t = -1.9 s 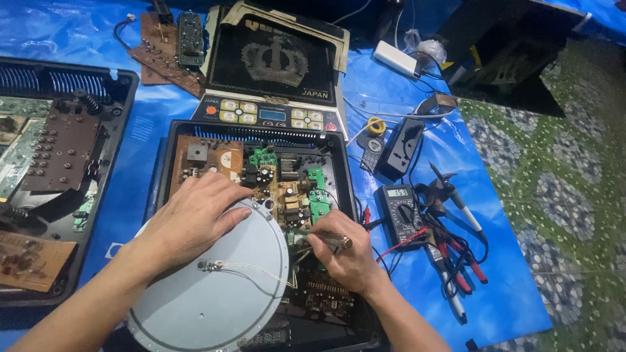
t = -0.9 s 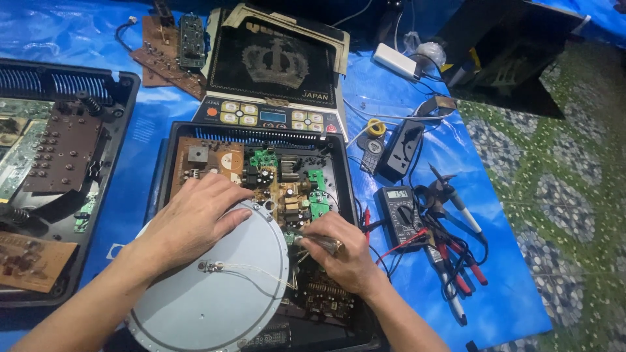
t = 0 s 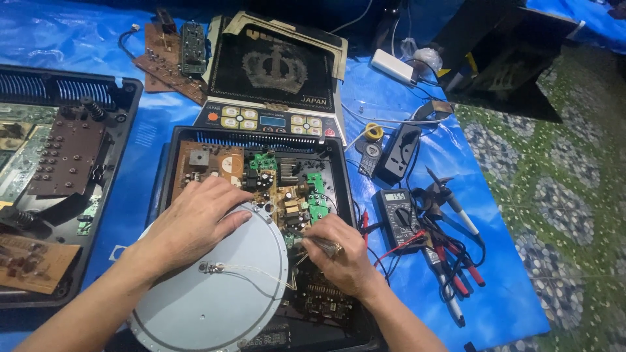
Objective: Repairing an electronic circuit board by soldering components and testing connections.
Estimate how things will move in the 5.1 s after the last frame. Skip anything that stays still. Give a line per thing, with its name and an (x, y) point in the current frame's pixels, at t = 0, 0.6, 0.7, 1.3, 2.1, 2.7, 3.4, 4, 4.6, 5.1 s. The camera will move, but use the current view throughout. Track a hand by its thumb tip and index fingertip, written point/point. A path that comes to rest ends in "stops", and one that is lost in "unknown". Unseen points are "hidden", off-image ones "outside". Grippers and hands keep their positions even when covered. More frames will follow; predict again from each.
metal-handled precision screwdriver: (325, 244) (324, 245) (324, 245) (324, 246) (325, 246) (324, 245) (323, 244) (348, 234) stops
right hand: (304, 242)/(306, 238) (303, 243)/(304, 238) (303, 243)/(305, 239) (303, 245)/(304, 240) (303, 244)/(305, 240) (304, 244)/(305, 239) (302, 244)/(303, 238) (326, 230)/(324, 234) stops

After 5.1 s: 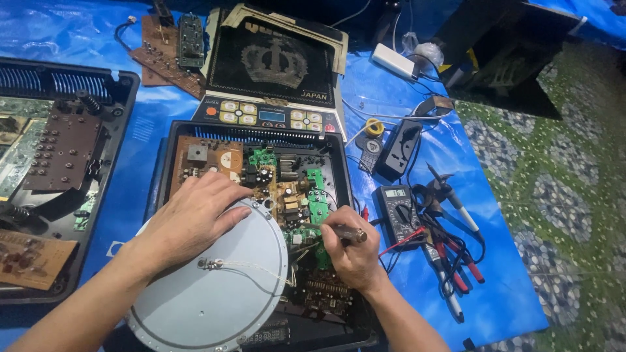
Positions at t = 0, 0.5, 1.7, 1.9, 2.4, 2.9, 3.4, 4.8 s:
metal-handled precision screwdriver: (344, 232) (346, 230) (338, 234) (335, 232) (339, 236) (333, 236) (330, 236) (344, 232)
right hand: (324, 226)/(324, 232) (327, 224)/(328, 230) (317, 225)/(317, 231) (313, 224)/(314, 230) (316, 225)/(315, 233) (309, 228)/(311, 234) (306, 233)/(307, 236) (321, 223)/(322, 231)

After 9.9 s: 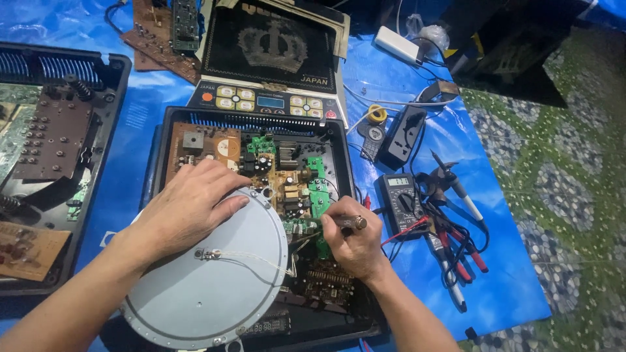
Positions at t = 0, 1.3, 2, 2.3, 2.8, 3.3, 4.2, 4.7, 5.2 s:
metal-handled precision screwdriver: (344, 222) (357, 215) (350, 214) (354, 216) (336, 223) (336, 224) (328, 228) (330, 228) (345, 212)
right hand: (321, 212)/(323, 220) (341, 206)/(341, 216) (334, 206)/(334, 215) (338, 206)/(336, 215) (313, 216)/(316, 221) (315, 216)/(316, 223) (303, 222)/(307, 225) (306, 221)/(307, 225) (327, 202)/(327, 207)

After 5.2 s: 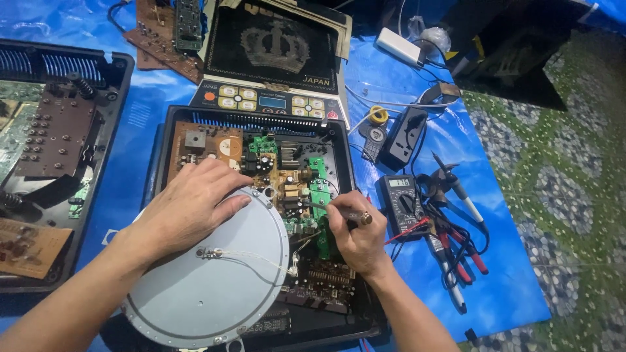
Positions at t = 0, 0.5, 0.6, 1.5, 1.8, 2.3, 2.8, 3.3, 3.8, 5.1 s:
right hand: (328, 202)/(329, 207) (333, 197)/(334, 197) (331, 194)/(333, 195) (326, 198)/(328, 199) (325, 201)/(328, 200) (324, 201)/(326, 201) (325, 200)/(327, 199) (329, 206)/(328, 212) stops

